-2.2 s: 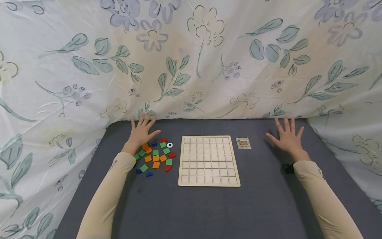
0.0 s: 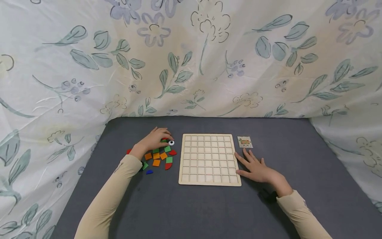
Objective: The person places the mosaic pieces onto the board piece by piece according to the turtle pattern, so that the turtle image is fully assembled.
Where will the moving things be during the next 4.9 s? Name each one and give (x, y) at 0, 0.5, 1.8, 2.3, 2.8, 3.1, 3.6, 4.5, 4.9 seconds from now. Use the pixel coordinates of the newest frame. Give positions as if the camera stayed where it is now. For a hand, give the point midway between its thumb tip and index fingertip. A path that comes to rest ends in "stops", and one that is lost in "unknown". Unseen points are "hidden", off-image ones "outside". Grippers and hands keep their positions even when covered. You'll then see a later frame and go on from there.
white eye tile: (171, 143) (173, 141) (185, 143) stops
left hand: (172, 144) (174, 143) (187, 145) (188, 145) (188, 145) (188, 145) (182, 142) (166, 138) (163, 137)

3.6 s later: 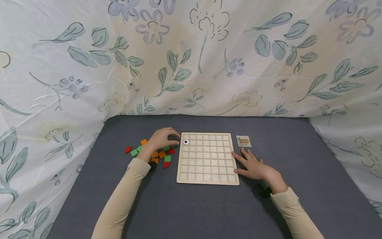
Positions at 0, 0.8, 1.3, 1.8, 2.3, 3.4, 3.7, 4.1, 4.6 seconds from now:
red quarter-circle tile: (164, 137) (164, 137) (164, 136) (165, 135) (165, 135) (174, 136) (178, 136) (185, 139) (189, 140)
left hand: (180, 141) (165, 137) (162, 136) (164, 136) (165, 137) (175, 137) (179, 138) (186, 140) (190, 141)

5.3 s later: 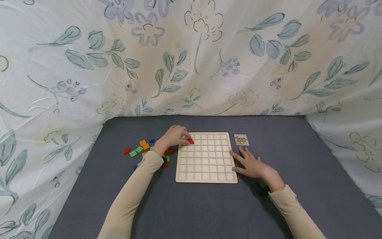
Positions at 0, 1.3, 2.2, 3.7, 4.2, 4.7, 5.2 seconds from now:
green square tile: (160, 142) (160, 142) (160, 142) (161, 142) (167, 143) (175, 146) (181, 148)
left hand: (192, 142) (184, 143) (167, 146) (161, 143) (168, 144) (176, 147) (182, 149)

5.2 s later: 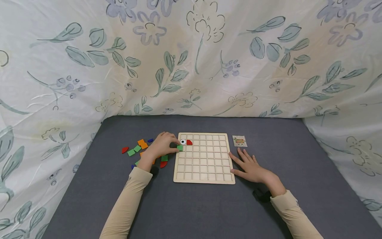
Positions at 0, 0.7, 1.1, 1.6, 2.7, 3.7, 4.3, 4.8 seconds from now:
green square tile: (163, 148) (163, 148) (163, 148) (163, 148) (163, 148) (164, 147) (167, 146) (173, 148)
left hand: (181, 149) (182, 150) (182, 149) (183, 151) (167, 146) (164, 149) (168, 147) (174, 149)

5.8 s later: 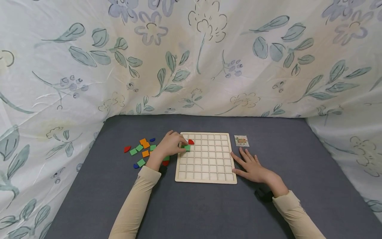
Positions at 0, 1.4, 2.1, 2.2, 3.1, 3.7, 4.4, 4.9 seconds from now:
red quarter-circle tile: (170, 151) (170, 151) (170, 151) (170, 151) (170, 151) (171, 151) (174, 147) (182, 146)
left hand: (188, 149) (191, 149) (182, 148) (181, 148) (171, 151) (172, 152) (176, 148) (184, 148)

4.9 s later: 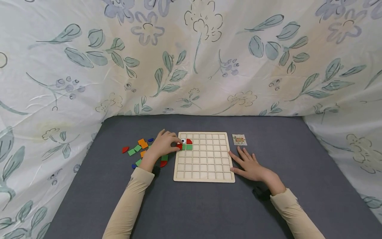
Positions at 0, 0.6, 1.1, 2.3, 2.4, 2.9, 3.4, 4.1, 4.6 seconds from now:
red quarter-circle tile: (180, 146) (187, 147) (190, 146) (192, 146) (192, 147) (196, 147) stops
left hand: (182, 148) (191, 148) (193, 147) (190, 147) (190, 147) (196, 149) (198, 149) (187, 148) (170, 145)

